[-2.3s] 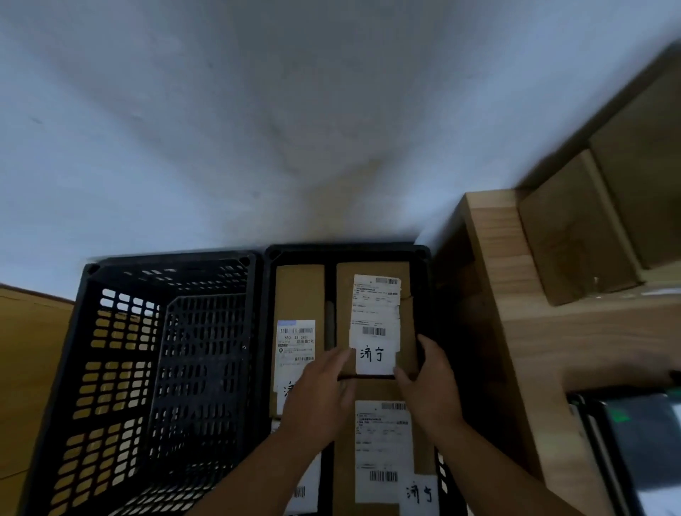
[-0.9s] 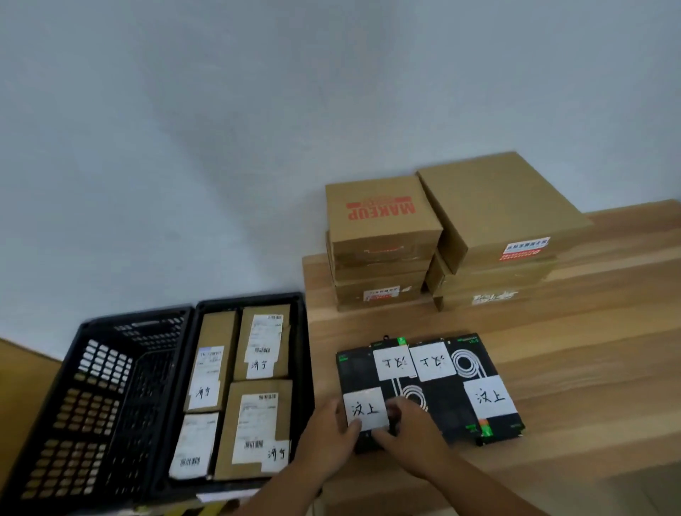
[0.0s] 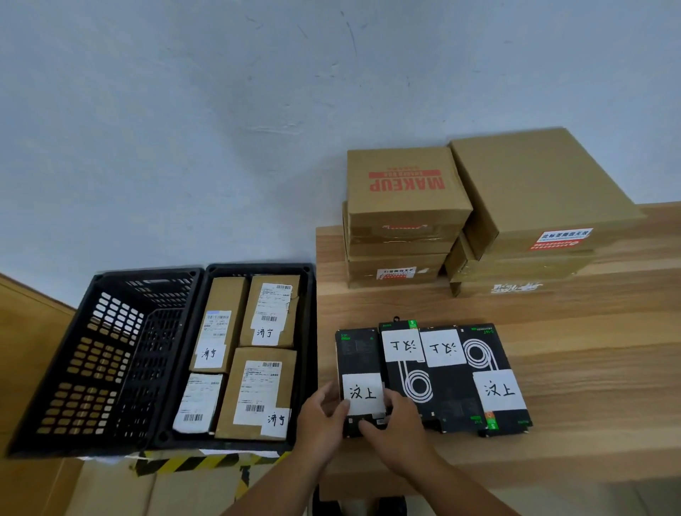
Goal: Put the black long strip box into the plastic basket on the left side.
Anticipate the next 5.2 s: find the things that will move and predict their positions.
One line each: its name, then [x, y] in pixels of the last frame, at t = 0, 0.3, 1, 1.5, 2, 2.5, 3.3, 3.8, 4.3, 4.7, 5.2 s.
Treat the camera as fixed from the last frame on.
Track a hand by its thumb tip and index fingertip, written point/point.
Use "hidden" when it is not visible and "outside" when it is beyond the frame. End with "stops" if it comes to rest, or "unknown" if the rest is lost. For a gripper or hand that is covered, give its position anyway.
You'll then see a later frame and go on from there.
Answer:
long black box with white labels: [361, 381] [368, 369] [346, 317] [303, 361] [124, 418] [9, 430] [41, 378] [124, 407] [128, 409] [122, 399] [122, 399]
left hand: [346, 404]/[338, 382] [347, 394]/[341, 366] [369, 333]/[363, 318] [296, 359]/[285, 342] [74, 430]/[81, 406] outside [12, 383]/[15, 374] [34, 369]/[43, 359] [43, 376]/[53, 367] [25, 373]/[43, 366] [3, 385]/[17, 376]
right hand: [360, 424]/[375, 393] [382, 384]/[382, 377] [363, 344]/[362, 328] [324, 379]/[324, 352] [135, 446]/[147, 417] [34, 449]/[39, 425] [60, 394]/[70, 380] [126, 419]/[143, 408] [132, 417]/[139, 418] [102, 398]/[107, 393] [80, 423]/[71, 417]

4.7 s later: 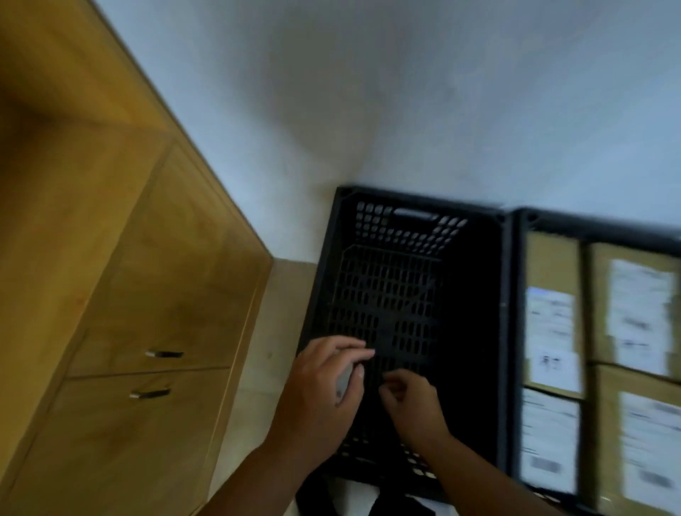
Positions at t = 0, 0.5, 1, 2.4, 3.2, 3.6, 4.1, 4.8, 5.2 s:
long black box with cable picture: outside outside outside outside outside outside outside outside [460, 462]
left hand: [360, 364]/[372, 352] outside outside outside outside outside outside outside outside/[424, 465]
right hand: [384, 389]/[382, 380] outside outside outside unknown

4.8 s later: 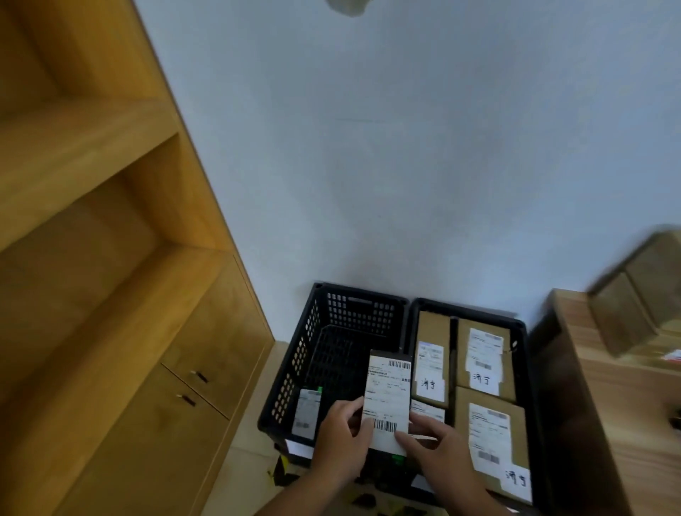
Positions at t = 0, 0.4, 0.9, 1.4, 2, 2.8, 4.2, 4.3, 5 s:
long black box with cable picture: [387, 402] [336, 381] [309, 400] [305, 408] stops
left hand: [369, 410]/[364, 390] [317, 389]/[318, 376] [274, 360]/[279, 349] [264, 367]/[271, 355] [286, 362]/[290, 350] [500, 414]/[504, 395] outside outside outside
right hand: [398, 441]/[401, 419] [345, 410]/[351, 392] [314, 416]/[323, 411] [312, 429]/[313, 423] [347, 394]/[350, 379] [573, 459]/[583, 442] outside outside outside

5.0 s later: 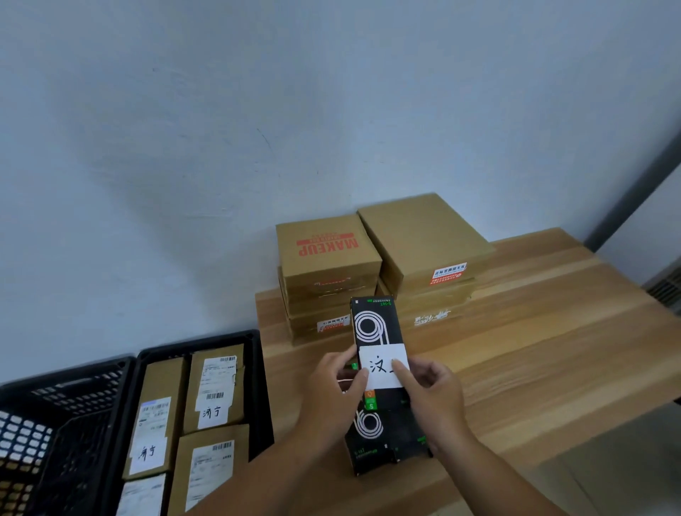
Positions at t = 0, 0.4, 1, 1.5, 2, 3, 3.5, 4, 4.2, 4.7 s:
long black box with cable picture and orange sticker: [379, 356] [363, 350] [358, 362] [371, 375] [347, 397] outside outside outside outside outside
left hand: [364, 369]/[356, 341] [370, 363]/[359, 342] [367, 366]/[359, 354] [355, 372]/[348, 346] [325, 400]/[318, 373] outside outside outside outside outside
right hand: [395, 366]/[400, 365] [372, 370]/[384, 347] [375, 379]/[360, 379] [384, 387]/[384, 380] [366, 405]/[366, 395] outside outside outside outside outside

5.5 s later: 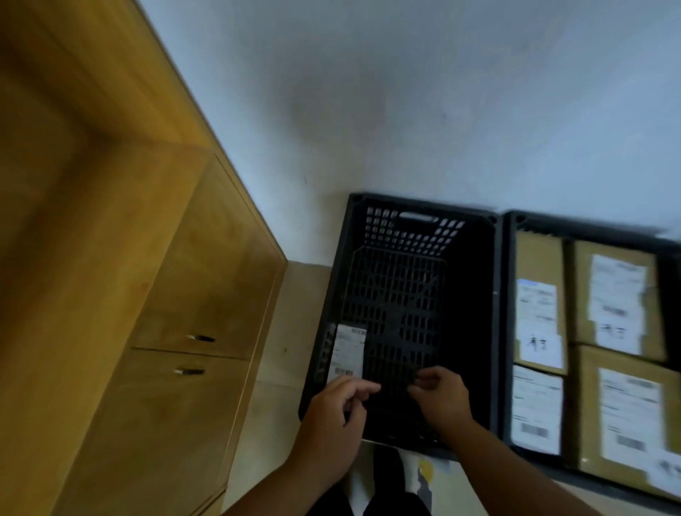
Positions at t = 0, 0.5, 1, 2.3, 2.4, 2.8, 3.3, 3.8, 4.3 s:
left hand: [356, 405]/[382, 394] [628, 507]/[637, 478] outside outside outside outside outside outside outside
right hand: [413, 394]/[422, 383] outside outside outside outside outside outside outside outside

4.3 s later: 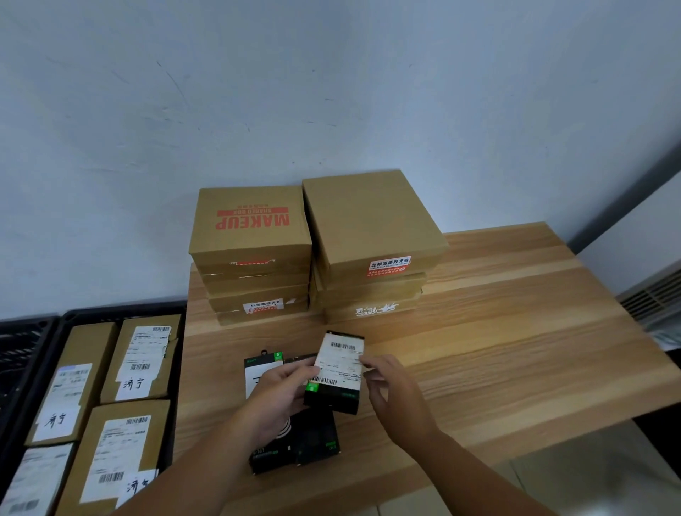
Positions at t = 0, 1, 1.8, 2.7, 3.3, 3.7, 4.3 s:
long black box with white labels: [337, 371] [300, 373] [143, 458] outside outside outside outside
left hand: [318, 371]/[322, 362] [280, 390]/[279, 363] [100, 490]/[107, 455] outside outside outside outside
right hand: [370, 384]/[359, 361] [319, 386]/[318, 367] [168, 472]/[169, 440] outside outside outside outside

